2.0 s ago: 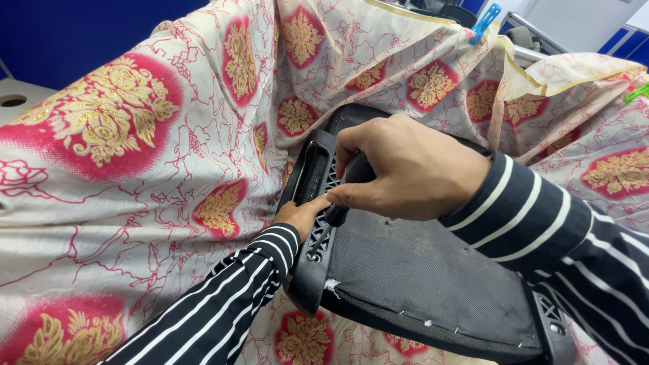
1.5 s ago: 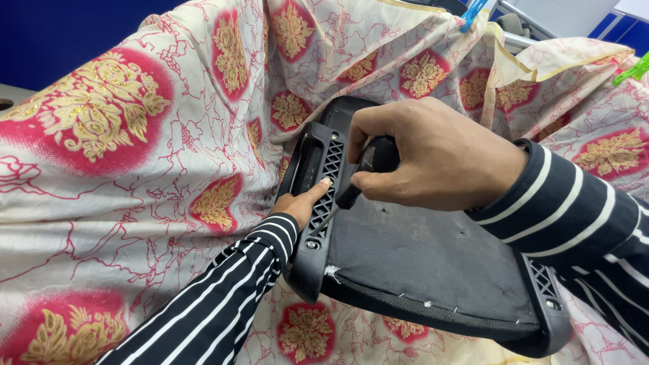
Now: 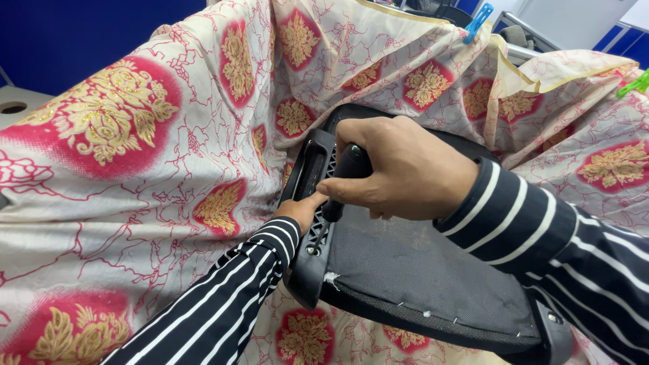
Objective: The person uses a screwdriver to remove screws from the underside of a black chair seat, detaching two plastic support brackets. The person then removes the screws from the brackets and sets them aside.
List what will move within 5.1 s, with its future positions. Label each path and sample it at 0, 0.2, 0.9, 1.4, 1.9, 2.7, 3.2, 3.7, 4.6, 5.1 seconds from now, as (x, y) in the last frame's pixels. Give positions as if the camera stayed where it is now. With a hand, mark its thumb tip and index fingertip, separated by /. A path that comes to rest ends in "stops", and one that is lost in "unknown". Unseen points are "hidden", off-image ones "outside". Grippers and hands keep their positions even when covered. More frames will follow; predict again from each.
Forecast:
black-handled screwdriver: (338, 199) (350, 200) (349, 202) (340, 201) (410, 155) (392, 114) (378, 94) stops
left hand: (326, 187)/(297, 214) (328, 187)/(297, 212) (329, 188)/(295, 212) (330, 188)/(294, 211) (322, 190)/(302, 203) (331, 151)/(324, 172) (340, 153)/(317, 164) (338, 149)/(312, 160) stops
right hand: (322, 188)/(352, 172) (343, 197)/(354, 169) (358, 204)/(349, 180) (332, 183)/(363, 189) (422, 146)/(429, 136) (399, 111)/(412, 87) (379, 82)/(397, 64) (375, 77)/(394, 60) (376, 77)/(395, 65) (374, 77)/(394, 65)

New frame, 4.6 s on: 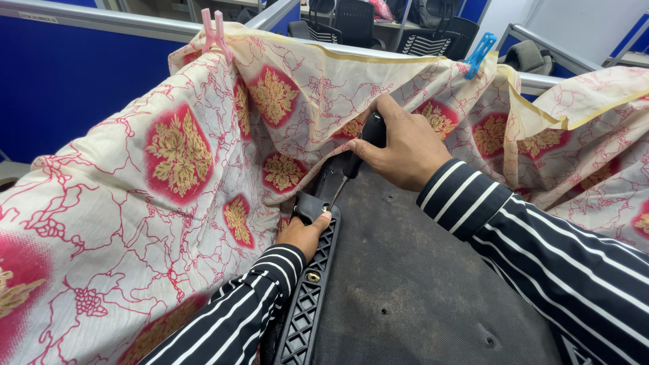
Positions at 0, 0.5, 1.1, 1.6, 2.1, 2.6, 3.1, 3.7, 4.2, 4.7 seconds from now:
black-handled screwdriver: (357, 160) (354, 159) (353, 160) (349, 158) (347, 153) (345, 156) (341, 155) (346, 153) (342, 158) (339, 153)
right hand: (351, 143)/(375, 124) (350, 142)/(374, 122) (352, 142)/(375, 123) (341, 140)/(363, 120) (343, 137)/(355, 120) (343, 140)/(351, 124) (328, 135)/(355, 121) (330, 125)/(356, 125) (338, 140)/(343, 128) (328, 133)/(343, 107)

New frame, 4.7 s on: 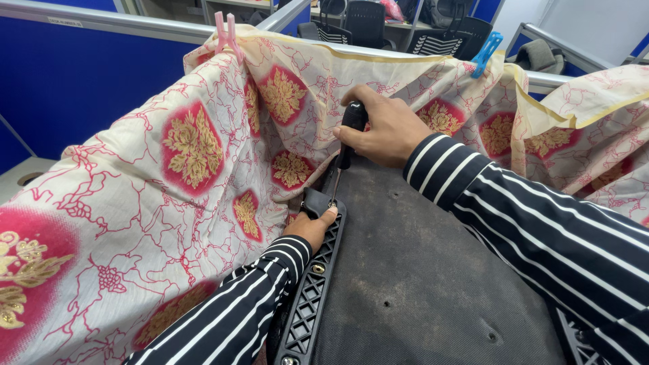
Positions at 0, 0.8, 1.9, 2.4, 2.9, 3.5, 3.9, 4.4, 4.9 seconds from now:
black-handled screwdriver: (346, 151) (345, 156) (359, 156) (346, 151) (346, 149) (343, 155) (407, 162) (437, 240) (636, 269)
black chair seat with armrests: (430, 285) (430, 285) (430, 285) (430, 285) (430, 285) (430, 285) (430, 285) (440, 290) (457, 302)
left hand: (333, 209)/(306, 216) (333, 210)/(307, 218) (335, 209)/(307, 217) (334, 209)/(307, 218) (335, 208)/(307, 214) (333, 208)/(311, 213) (333, 207)/(308, 212) (352, 237)/(302, 210) (350, 233)/(300, 210)
right hand: (335, 132)/(351, 106) (332, 136)/(362, 128) (355, 138)/(362, 130) (332, 133)/(349, 118) (338, 134)/(347, 111) (332, 135)/(362, 118) (418, 152)/(436, 146) (446, 262)/(452, 242) (620, 264)/(617, 269)

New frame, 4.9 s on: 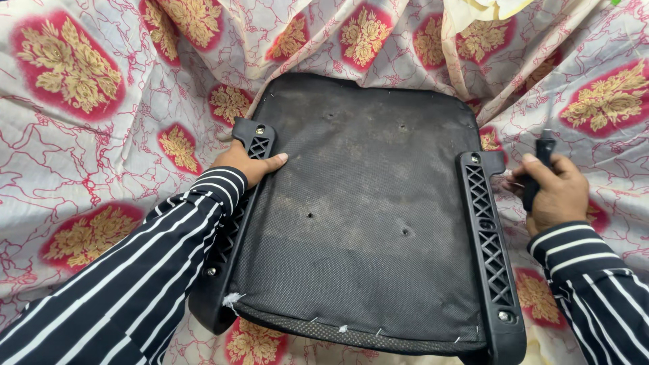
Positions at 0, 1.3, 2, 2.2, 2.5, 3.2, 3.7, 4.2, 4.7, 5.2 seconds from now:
black-handled screwdriver: (542, 157) (281, 179) (277, 151) (279, 149) (276, 152) (254, 160) (218, 215) (274, 155) (239, 192) (238, 177)
black chair seat with armrests: (363, 198) (371, 193) (322, 186) (327, 184) (333, 182) (338, 178) (337, 180) (328, 181) (322, 182) (323, 178)
left hand: (285, 159)/(240, 144) (221, 218)/(228, 223) (245, 241)/(252, 235) (243, 224)/(247, 219) (253, 224)/(252, 217) (256, 229)/(248, 225) (244, 235)/(246, 233) (238, 199)/(259, 218) (252, 201)/(263, 208) (249, 216)/(269, 208)
right hand: (529, 154)/(528, 160) (275, 193)/(291, 191) (259, 162)/(291, 165) (260, 160)/(289, 171) (259, 162)/(286, 174) (244, 173)/(270, 173) (212, 231)/(229, 211) (259, 164)/(268, 159) (228, 204)/(236, 179) (234, 190)/(244, 177)

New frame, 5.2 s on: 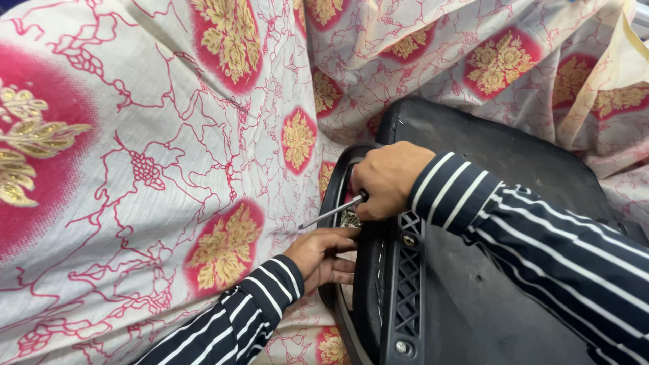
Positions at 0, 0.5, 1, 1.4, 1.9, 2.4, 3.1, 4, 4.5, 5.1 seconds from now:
black-handled screwdriver: (360, 199) (430, 198) (406, 204) (493, 168) (497, 186) (474, 181) (464, 181) (454, 180) (434, 199) (427, 203)
black chair seat with armrests: (497, 243) (496, 256) (500, 263) (549, 262) (550, 263) (521, 242) (507, 243) (505, 247) (515, 266) (524, 265)
bunch of metal screws and washers: (351, 219) (351, 219) (351, 219) (351, 219) (351, 219) (371, 212) (355, 219) hidden hidden (306, 223)
left hand: (344, 241)/(360, 234) (336, 231)/(353, 230) (350, 233)/(366, 239) (382, 234)/(410, 205) (334, 261)/(346, 231) (363, 246)/(374, 231) (339, 234)/(346, 213) (328, 239)/(331, 232) (311, 231)/(313, 227) (296, 212)/(292, 197)
right hand: (358, 216)/(361, 197) (412, 203)/(417, 209) (368, 225)/(426, 211) (454, 191)/(491, 200) (463, 200)/(499, 209) (437, 194)/(480, 200) (422, 192)/(470, 191) (412, 193)/(460, 191) (403, 212)/(448, 207) (393, 213)/(431, 210)

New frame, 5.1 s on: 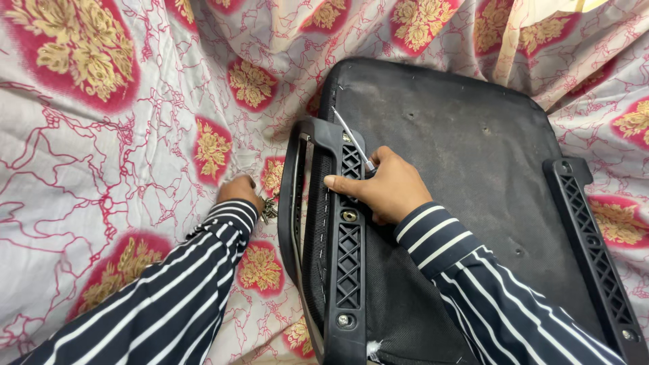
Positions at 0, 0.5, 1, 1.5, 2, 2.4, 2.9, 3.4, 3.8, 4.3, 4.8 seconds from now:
black-handled screwdriver: (369, 167) (371, 167) (369, 163) (372, 163) (397, 160) (436, 165) (436, 176) stops
single metal screw: hidden hidden hidden (254, 197) (245, 184) (288, 195) (368, 214) (354, 206) (346, 212) stops
left hand: (258, 201)/(251, 187) (249, 190)/(245, 180) (269, 219)/(265, 202) (253, 197)/(248, 197) (251, 179)/(244, 186) (342, 184)/(336, 184) (359, 205)/(346, 199) (365, 244)/(306, 172) stops
right hand: (331, 183)/(370, 173) (335, 180)/(371, 169) (339, 171)/(364, 170) (343, 170)/(365, 172) (394, 172)/(396, 157) (437, 176)/(444, 151) (378, 223)/(370, 202) (361, 213)/(360, 202) (355, 218)/(353, 207) (346, 219)/(352, 205) (353, 218)/(353, 196)

